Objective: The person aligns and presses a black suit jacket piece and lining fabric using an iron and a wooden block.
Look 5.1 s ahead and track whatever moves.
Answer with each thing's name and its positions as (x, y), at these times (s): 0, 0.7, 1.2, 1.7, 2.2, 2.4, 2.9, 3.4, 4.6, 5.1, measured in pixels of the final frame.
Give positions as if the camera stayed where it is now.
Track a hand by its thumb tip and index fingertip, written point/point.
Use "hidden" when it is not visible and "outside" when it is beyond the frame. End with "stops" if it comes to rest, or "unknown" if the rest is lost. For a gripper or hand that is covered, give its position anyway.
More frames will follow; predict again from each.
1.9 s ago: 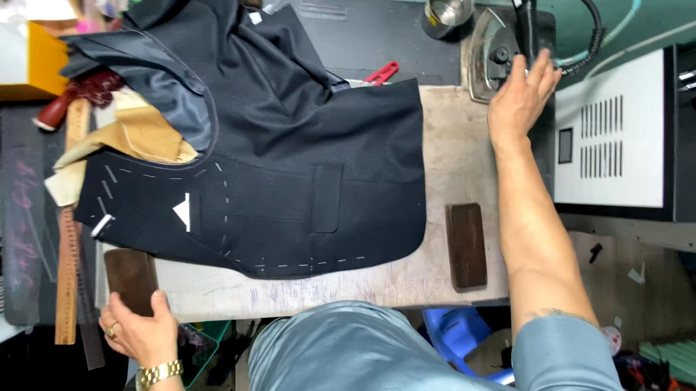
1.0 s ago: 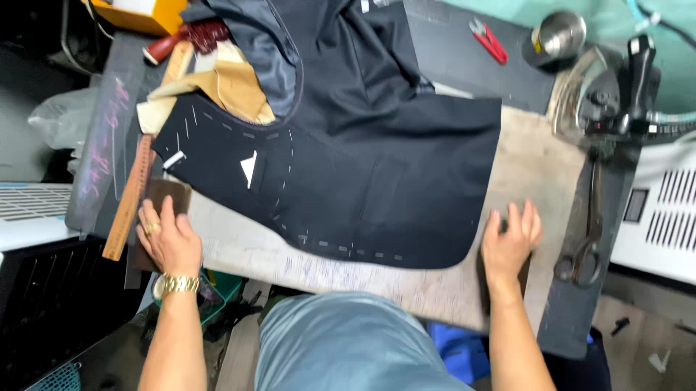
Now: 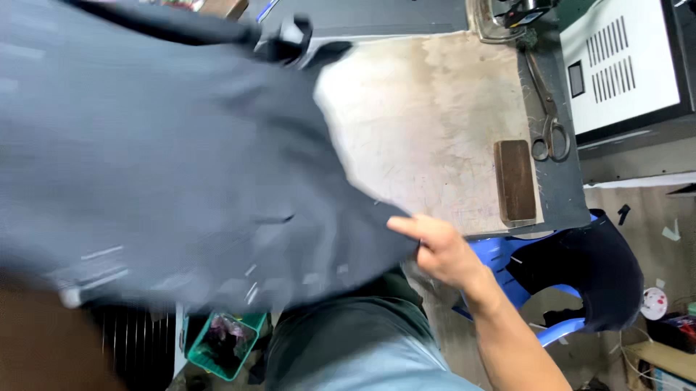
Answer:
black suit jacket with lining: (185, 174) (370, 107) (337, 128) (324, 123) (321, 113) (323, 123) (313, 124) (310, 124) (324, 112) (311, 107)
left hand: (102, 109)/(98, 118) outside (305, 234)/(297, 227) (266, 135)/(268, 137) (257, 206)/(258, 206) (268, 229)/(274, 220) (297, 237)/(286, 247) (224, 225)/(231, 236) (233, 124)/(228, 112) (201, 178)/(182, 162)
right hand: (432, 245)/(391, 217) (454, 176)/(457, 196) (462, 172)/(457, 180) (337, 214)/(330, 212) (332, 198)/(333, 193) (335, 174)/(314, 181) (304, 213)/(306, 209) (325, 154)/(299, 160) (290, 145)/(292, 127) (319, 186)/(319, 174)

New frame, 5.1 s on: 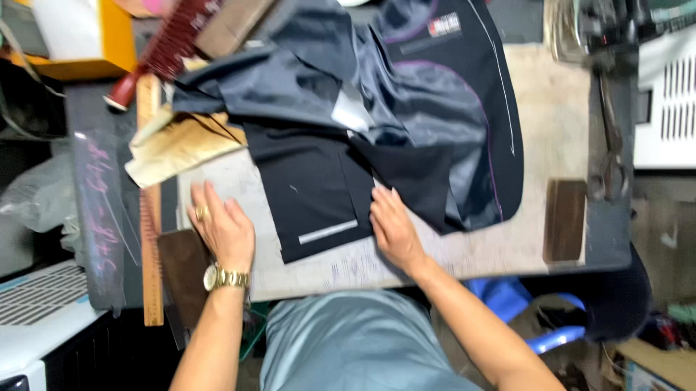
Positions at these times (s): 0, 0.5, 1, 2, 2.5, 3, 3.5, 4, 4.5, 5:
black suit jacket with lining: (364, 130) (369, 138) (364, 139) (364, 151) (365, 147) (365, 146) (363, 143) (361, 144) (359, 146) (358, 139)
left hand: (236, 203)/(216, 185) (326, 242)/(319, 214) (334, 211)/(342, 194) (314, 319)/(305, 320) (342, 241)/(330, 251) (342, 258)/(330, 254) (347, 257)/(327, 250) (347, 256)/(330, 256) (323, 221)/(328, 213) (322, 193)/(323, 173)
right hand: (367, 223)/(367, 210) (409, 222)/(416, 207) (346, 248)/(344, 236) (328, 296)/(326, 292) (361, 255)/(365, 243) (355, 258)/(360, 246) (350, 259)/(356, 247) (352, 258)/(357, 251) (348, 270)/(348, 265) (335, 200)/(326, 183)

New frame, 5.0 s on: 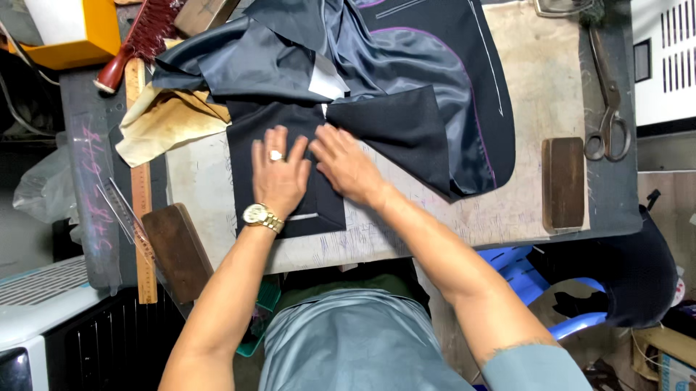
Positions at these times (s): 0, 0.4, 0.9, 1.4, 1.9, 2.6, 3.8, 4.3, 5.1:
black suit jacket with lining: (339, 106) (338, 106) (355, 100) stops
wide dark wooden block: (177, 250) (177, 250) (201, 221) (299, 145) (291, 148) stops
left hand: (304, 160)/(303, 139) (257, 183)/(240, 153) (220, 229)/(185, 212) (304, 175)/(309, 150) (278, 226)/(267, 218) (296, 234)/(276, 229) stops
right hand: (317, 165)/(306, 148) (318, 173)/(319, 146) (339, 223)/(335, 216) (382, 201)/(380, 196) outside outside outside outside outside

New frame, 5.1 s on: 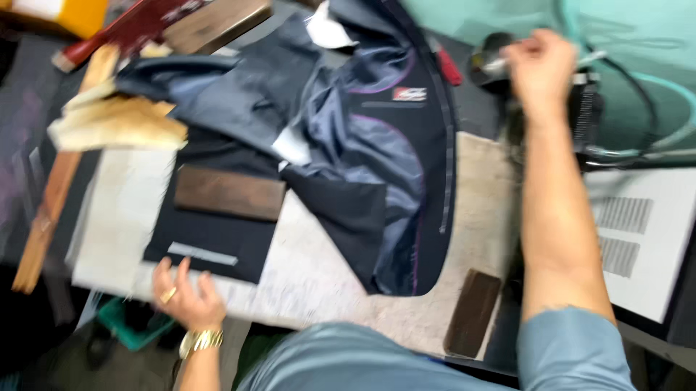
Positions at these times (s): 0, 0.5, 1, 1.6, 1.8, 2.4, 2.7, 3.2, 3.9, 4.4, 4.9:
small brown water dauber: hidden (244, 264) (234, 266) (233, 265) (234, 263) (255, 277) (251, 284) (245, 272) (333, 253) (502, 51) hidden
left hand: (200, 270)/(185, 259) (216, 278)/(216, 260) (192, 274)/(195, 260) (187, 275)/(191, 260) (185, 275)/(191, 260) (188, 274)/(192, 259) (187, 274)/(191, 258) (186, 274)/(190, 258) (191, 269)/(194, 256) (192, 261)/(190, 250) (194, 262)/(190, 250)
right hand: (504, 63)/(511, 63) (258, 276)/(254, 255) (242, 288)/(233, 273) (229, 293)/(217, 274) (233, 289)/(221, 273) (249, 304)/(245, 287) (246, 306)/(243, 292) (241, 292)/(240, 277) (321, 271)/(324, 257) (515, 80)/(530, 51) (400, 310)/(416, 294)

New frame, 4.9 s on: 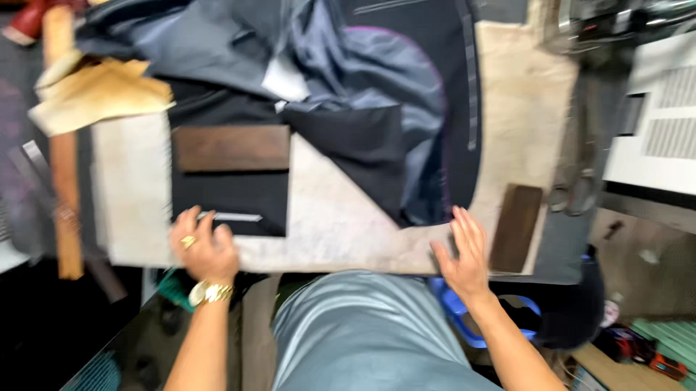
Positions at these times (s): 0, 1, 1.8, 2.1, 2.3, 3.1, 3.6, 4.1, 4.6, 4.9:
left hand: (219, 225)/(212, 214) (253, 235)/(249, 214) (183, 202)/(178, 193) (174, 207)/(145, 195) (205, 209)/(189, 186) (235, 239)/(222, 220) (269, 239)/(274, 227) (268, 242)/(273, 232) (259, 266)/(262, 253) (260, 216)/(265, 209)
right hand: (435, 238)/(451, 219) (283, 244)/(281, 232) (268, 231)/(268, 225) (271, 241)/(270, 234) (260, 246)/(257, 238) (274, 263)/(272, 254) (272, 253)/(271, 247) (278, 262)/(277, 257) (343, 283)/(334, 270) (424, 216)/(422, 208)

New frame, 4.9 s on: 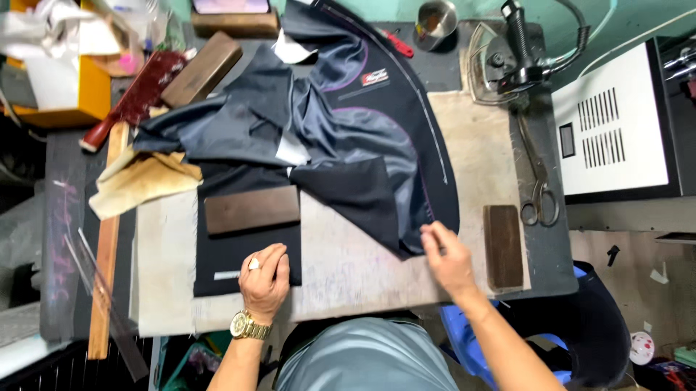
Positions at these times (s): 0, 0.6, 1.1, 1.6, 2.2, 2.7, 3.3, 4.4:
black suit jacket with lining: (315, 152) (316, 156) (326, 164) (326, 177) stops
steam iron with black handle: (509, 60) (509, 60) (509, 60) (509, 60) (504, 73) (510, 102) (409, 275) (371, 282)
thin metal pointed tool: hidden hidden (296, 22) hidden hidden hidden (242, 331) (232, 294)
blue and white pen: hidden hidden (279, 38) (257, 49) (282, 51) (282, 51) hidden hidden
left hand: (282, 255)/(285, 249) (343, 155)/(346, 147) (326, 74)/(317, 63) (282, 49)/(276, 61) (300, 44)/(308, 55) (310, 247)/(305, 228) (259, 346)/(261, 335) (243, 284)/(252, 284)
right hand: (421, 239)/(418, 233) (360, 41)/(376, 18) (387, 109)/(387, 91) (500, 85)/(519, 69) (513, 49)/(529, 27) (515, 88)/(527, 58) (401, 262)/(408, 270) (287, 309)/(290, 298)

